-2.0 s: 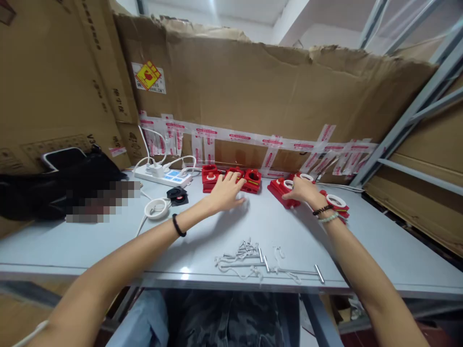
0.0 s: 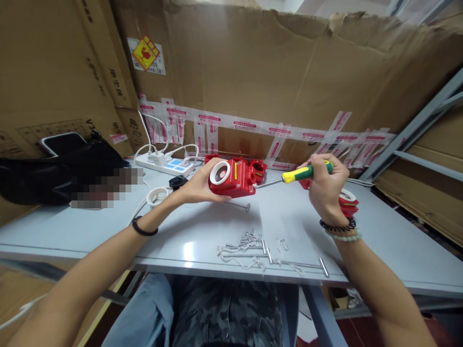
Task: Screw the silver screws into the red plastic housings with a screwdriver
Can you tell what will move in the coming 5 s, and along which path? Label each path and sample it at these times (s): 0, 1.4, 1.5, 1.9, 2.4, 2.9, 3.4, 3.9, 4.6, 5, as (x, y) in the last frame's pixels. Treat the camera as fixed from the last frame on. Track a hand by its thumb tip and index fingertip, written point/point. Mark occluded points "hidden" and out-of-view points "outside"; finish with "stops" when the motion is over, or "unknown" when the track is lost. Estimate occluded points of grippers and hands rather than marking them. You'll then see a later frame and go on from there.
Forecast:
red plastic housing with white ring: (231, 177) (230, 174) (230, 174) (230, 176) (226, 169) (223, 165) stops
green and yellow screwdriver: (298, 174) (302, 177) (303, 174) (302, 175) (295, 173) (286, 179) (298, 170) (297, 170) (292, 166) (312, 169)
left hand: (232, 198)/(232, 166) (232, 191)/(229, 161) (232, 190)/(229, 160) (230, 189)/(230, 159) (228, 182)/(226, 155) (224, 176)/(219, 148) (225, 177)/(220, 150) (226, 179)/(220, 151) (222, 176)/(220, 149) (222, 178)/(221, 150)
right hand: (314, 153)/(311, 163) (326, 155)/(321, 165) (330, 154)/(323, 164) (327, 155)/(322, 164) (315, 160)/(313, 167) (288, 166)/(291, 173) (315, 156)/(313, 166) (314, 155)/(312, 166) (302, 163)/(309, 156) (325, 153)/(329, 157)

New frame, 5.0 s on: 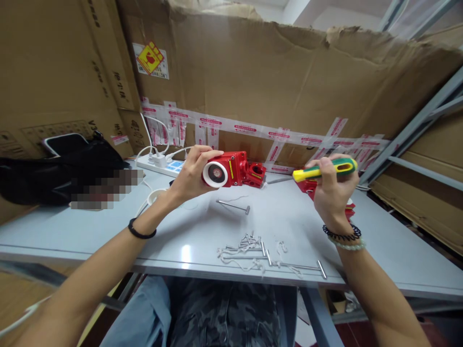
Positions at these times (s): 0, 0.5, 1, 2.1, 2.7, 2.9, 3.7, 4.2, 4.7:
red plastic housing with white ring: (225, 170) (229, 186) (208, 205) (220, 197) stops
green and yellow screwdriver: (310, 173) (291, 186) (307, 178) (314, 181) (320, 178) (323, 178) (341, 173) (336, 174) (331, 175)
silver T-handle rod with white string: (234, 206) (234, 206) (234, 206) (251, 209) (255, 210) (264, 206) (308, 257) (301, 259) (301, 259)
left hand: (222, 180)/(223, 154) (223, 199)/(233, 175) (206, 214)/(218, 191) (253, 197)/(253, 201) (252, 203)/(251, 207) (259, 200)/(258, 202) (303, 261)/(303, 257) (293, 300)/(297, 289) (274, 313)/(264, 319)
right hand: (322, 158)/(326, 162) (288, 169)/(295, 174) (306, 163)/(314, 169) (329, 156)/(331, 166) (334, 154)/(337, 164) (337, 153)/(340, 165) (358, 152)/(363, 162) (349, 152)/(354, 163) (344, 152)/(348, 163)

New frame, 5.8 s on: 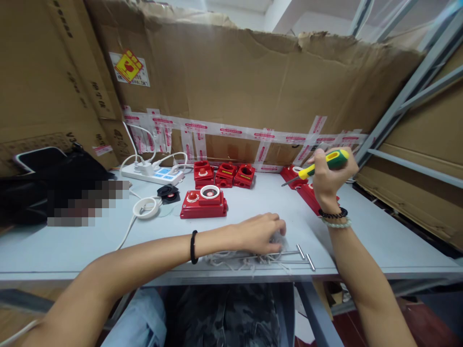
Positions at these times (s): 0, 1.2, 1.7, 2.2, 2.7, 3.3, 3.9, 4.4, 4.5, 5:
red plastic housing with white ring: (203, 203) (205, 203) (224, 205) stops
green and yellow screwdriver: (312, 171) (287, 182) (260, 184) (249, 185) stops
left hand: (282, 251)/(285, 236) (208, 213)/(212, 185) (234, 219)/(237, 190) stops
right hand: (319, 149)/(324, 158) (285, 159)/(291, 168) (256, 167)/(263, 172) (242, 171)/(253, 176) (242, 164)/(259, 173) (244, 171)/(260, 174) (245, 173)/(245, 168) (245, 177)/(237, 166) (244, 181)/(234, 169) (243, 171)/(248, 172)

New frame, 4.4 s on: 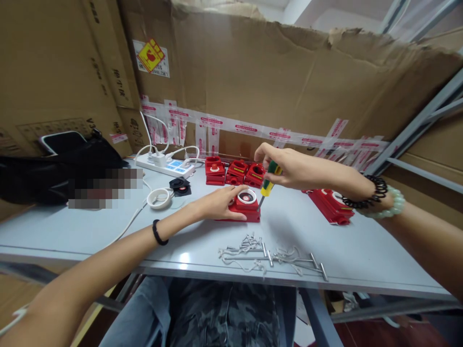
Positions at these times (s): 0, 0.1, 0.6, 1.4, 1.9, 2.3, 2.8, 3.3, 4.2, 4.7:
green and yellow screwdriver: (268, 185) (267, 185) (268, 184) (269, 184) (269, 184) (269, 184) (271, 185) (267, 181) (273, 176) (268, 187)
left hand: (246, 220)/(250, 189) (246, 219)/(249, 189) (246, 219)/(249, 188) (247, 219)/(250, 188) (246, 219)/(249, 188) (246, 219)/(251, 188) (246, 219)/(250, 188) (246, 219)/(249, 188) (246, 219)/(250, 188) (256, 227)/(252, 214)
right hand: (265, 177)/(257, 164) (265, 181)/(255, 168) (263, 170)/(268, 172) (257, 168)/(267, 159) (265, 175)/(268, 168) (262, 169)/(271, 163) (269, 173)/(270, 161) (270, 182)/(265, 163) (269, 161)/(274, 152) (265, 171)/(269, 165)

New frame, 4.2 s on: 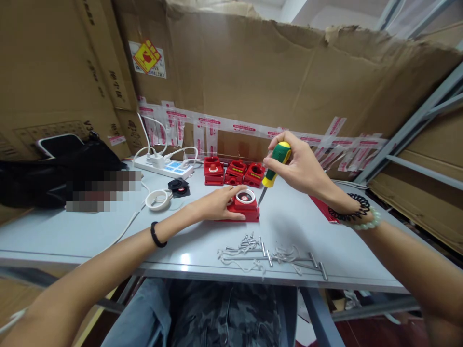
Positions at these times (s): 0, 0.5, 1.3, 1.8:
green and yellow screwdriver: (271, 175) (265, 187) (274, 169) (268, 172)
left hand: (245, 219)/(248, 188) (255, 227)/(251, 214) (244, 215)/(246, 186) (242, 216)/(246, 189)
right hand: (267, 161)/(271, 151) (262, 171)/(267, 164) (274, 155)/(280, 149) (267, 159)/(273, 156)

